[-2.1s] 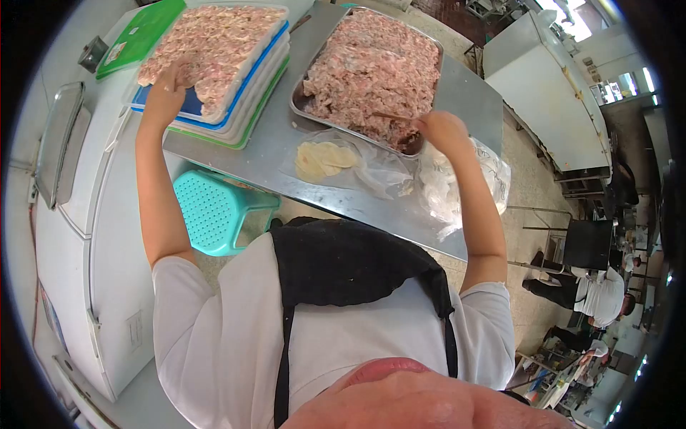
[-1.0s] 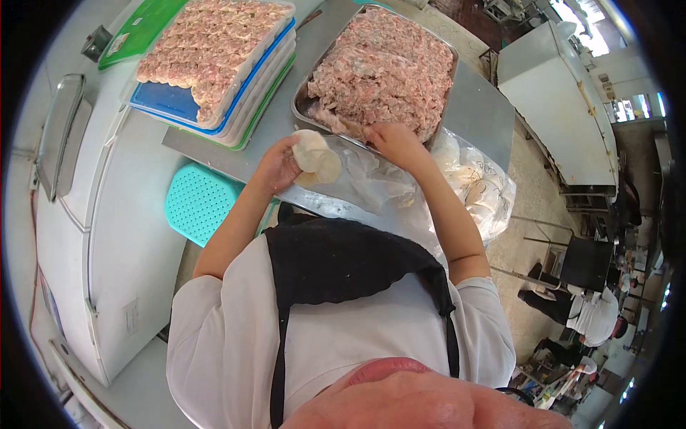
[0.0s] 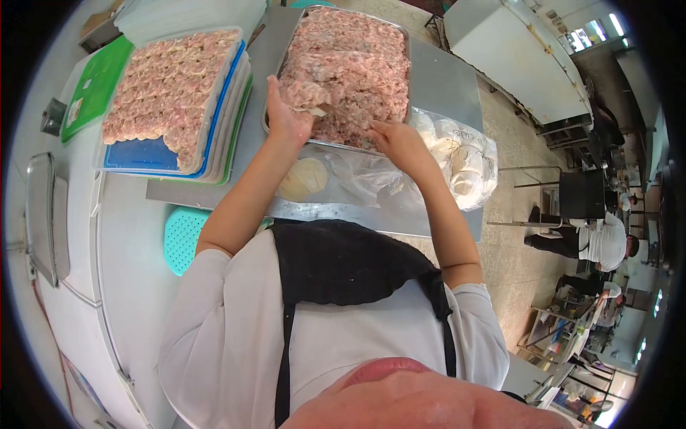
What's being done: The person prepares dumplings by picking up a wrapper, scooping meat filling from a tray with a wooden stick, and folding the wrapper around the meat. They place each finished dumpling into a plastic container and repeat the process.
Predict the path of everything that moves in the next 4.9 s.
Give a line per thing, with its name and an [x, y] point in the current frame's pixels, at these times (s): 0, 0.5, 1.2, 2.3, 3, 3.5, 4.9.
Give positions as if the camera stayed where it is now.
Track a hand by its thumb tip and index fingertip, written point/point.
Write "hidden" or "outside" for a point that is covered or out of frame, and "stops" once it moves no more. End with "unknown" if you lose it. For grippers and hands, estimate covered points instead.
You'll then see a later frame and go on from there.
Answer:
wooden stick: [348, 119] [371, 117] [386, 123] [366, 132] [364, 140] [336, 141] [333, 148]
dumpling wrapper with meat filling: [304, 99] [323, 105] [343, 108] [347, 122] [313, 132] [145, 147] [142, 129]
left hand: [272, 73]/[308, 71] [282, 76]/[317, 76] [355, 120]/[352, 91] [366, 141]/[370, 118] [338, 146]/[329, 119] [149, 163]/[140, 126] [137, 137]/[137, 99]
right hand: [372, 130]/[374, 126] [390, 135]/[391, 127] [412, 134]/[404, 126] [404, 142]/[395, 129] [395, 152]/[388, 138] [349, 156]/[350, 146] [367, 155]/[368, 148]

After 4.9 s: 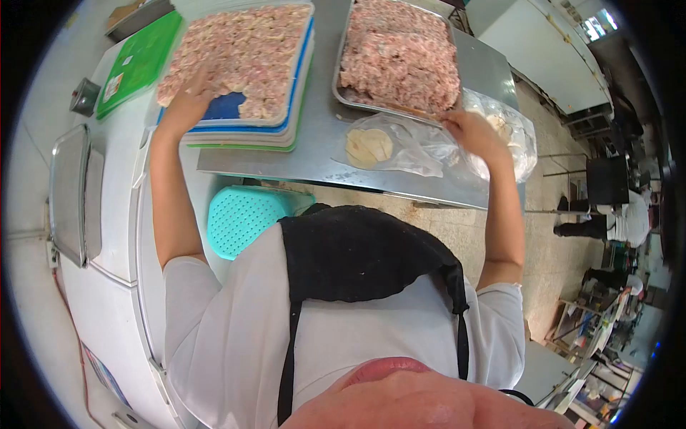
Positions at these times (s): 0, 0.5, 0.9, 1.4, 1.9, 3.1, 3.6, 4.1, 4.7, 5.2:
wooden stick: [413, 112] [432, 114] [421, 109] [421, 109] [407, 90] [471, 88] [450, 90] [468, 85] [449, 99] [445, 92]
dumpling wrapper with meat filling: [212, 86] [196, 88] [196, 88] [196, 88] [196, 88] hidden hidden hidden hidden hidden
dumpling wrapper with meat filling: [369, 146] [369, 146] [379, 143] [364, 120] [353, 88] [431, 67] [410, 84] [433, 78] [415, 81] [396, 85]
left hand: [209, 90]/[211, 54] [380, 124]/[382, 115] [386, 141]/[382, 134] [351, 105]/[357, 103] [351, 77]/[350, 73] [447, 72]/[441, 40] [433, 93]/[425, 82] [453, 87]/[450, 58] [434, 92]/[422, 71] [422, 101]/[412, 83]
right hand: [444, 117]/[443, 113] [457, 113]/[460, 114] [433, 110]/[433, 111] [438, 107]/[437, 116] [423, 97]/[419, 104] [489, 91]/[475, 91] [469, 98]/[463, 87] [491, 95]/[482, 88] [473, 104]/[469, 99] [478, 105]/[472, 93]

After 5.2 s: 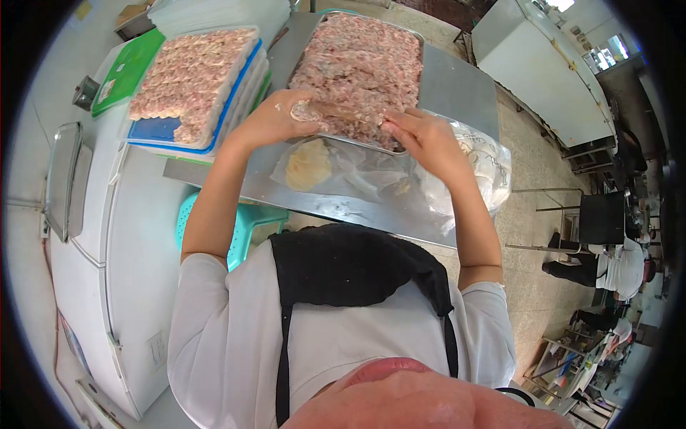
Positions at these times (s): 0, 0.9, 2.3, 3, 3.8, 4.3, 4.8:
wooden stick: [349, 114] [313, 110] [351, 131] [327, 114] [339, 88] [358, 96] [396, 105]
dumpling wrapper with meat filling: [304, 109] [168, 119] [183, 121] [183, 121] [183, 121] [183, 121] hidden
dumpling wrapper with meat filling: hidden [277, 166] [313, 153] [286, 141] [318, 69] [317, 89] [353, 82]
left hand: [322, 125]/[315, 107] [164, 131]/[162, 104] [312, 153]/[312, 148] [275, 132]/[285, 128] [288, 44]/[320, 46] [288, 54]/[325, 62] [368, 88]/[364, 55]
right hand: [388, 126]/[389, 113] [325, 137]/[328, 130] [372, 135]/[374, 135] [342, 112]/[349, 114] [350, 95]/[343, 101] [387, 111]/[387, 104] [419, 110]/[411, 111]

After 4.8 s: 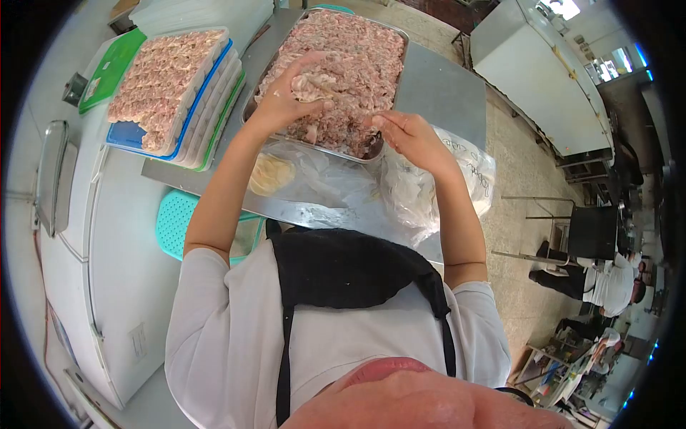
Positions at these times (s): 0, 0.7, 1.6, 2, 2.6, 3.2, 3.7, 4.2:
wooden stick: [354, 112] [358, 109] [371, 110] [287, 126] [299, 117] [293, 111] [348, 136] [342, 137]
dumpling wrapper with meat filling: [310, 87] [312, 96] [303, 107] [260, 116] [138, 128] [132, 121] [123, 114] [123, 114]
dumpling wrapper with meat filling: hidden hidden hidden hidden [255, 176] [255, 176] [274, 176] [272, 168]
left hand: [324, 94]/[321, 58] [327, 109]/[321, 90] [323, 123]/[320, 91] [268, 131]/[265, 102] [122, 138]/[119, 107] [126, 140]/[125, 104] [283, 172]/[287, 166] [297, 178]/[299, 173]
right hand: [377, 117]/[373, 118] [389, 121]/[391, 116] [404, 125]/[400, 117] [320, 142]/[320, 127] [311, 144]/[317, 133] [310, 137]/[312, 145] [374, 132]/[383, 137] [366, 140]/[367, 141]

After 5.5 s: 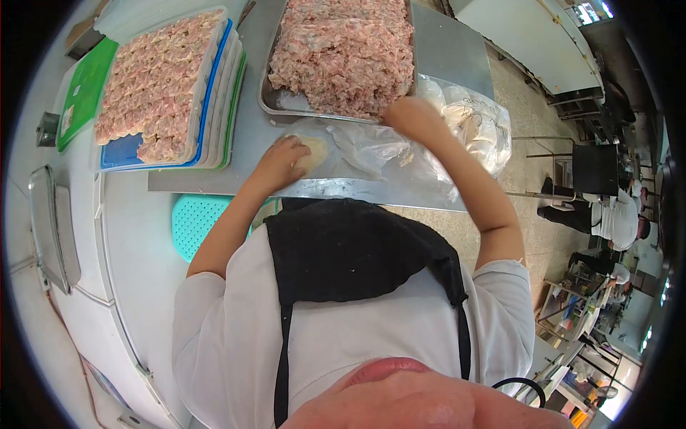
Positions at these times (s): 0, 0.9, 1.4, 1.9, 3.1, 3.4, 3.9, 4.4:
wooden stick: [374, 116] [354, 112] [345, 108] [353, 108] [379, 69] [395, 82] [384, 76] [395, 86]
dumpling wrapper with meat filling: [309, 151] [283, 126] [287, 123] [296, 116] [329, 65] [362, 76] [342, 74] [354, 81]
left hand: [303, 159]/[305, 151] [267, 110]/[279, 104] [266, 109]/[277, 103] [296, 107]/[301, 103] [298, 40]/[319, 34] [382, 81]/[388, 46] [368, 83]/[354, 64] [376, 98]/[371, 74]
right hand: [392, 113]/[398, 115] [377, 111]/[382, 113] [365, 104]/[370, 111] [369, 109]/[373, 113] [409, 84]/[404, 72] [439, 97]/[429, 93] [412, 86]/[408, 77] [436, 96]/[427, 83]

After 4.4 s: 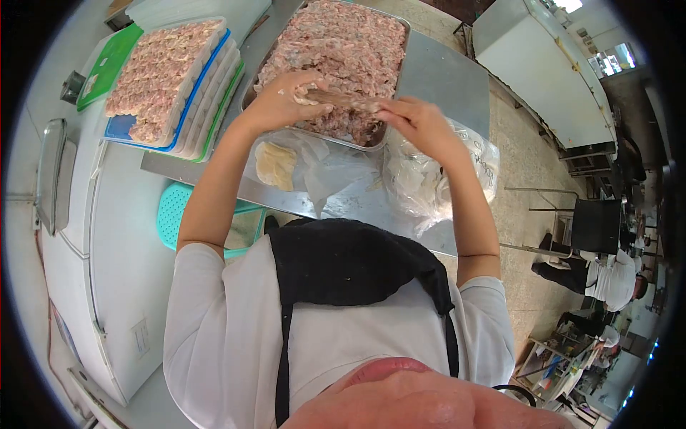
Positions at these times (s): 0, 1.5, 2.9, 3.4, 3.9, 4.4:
wooden stick: [343, 101] [266, 104] [357, 140] [357, 125] [329, 134] [308, 112]
dumpling wrapper with meat filling: [308, 94] [131, 115] [131, 108] stops
dumpling wrapper with meat filling: hidden [237, 169] [276, 162] [264, 126] [230, 104] [221, 102]
left hand: [324, 112]/[325, 89] [132, 116]/[123, 86] [272, 146]/[269, 141] [252, 105]/[264, 101] [222, 93]/[230, 82] [219, 96]/[224, 84]
right hand: [384, 113]/[380, 101] [282, 130]/[292, 122] [381, 136]/[384, 139] [378, 125]/[380, 126] [357, 136]/[360, 139] [316, 108]/[325, 113]

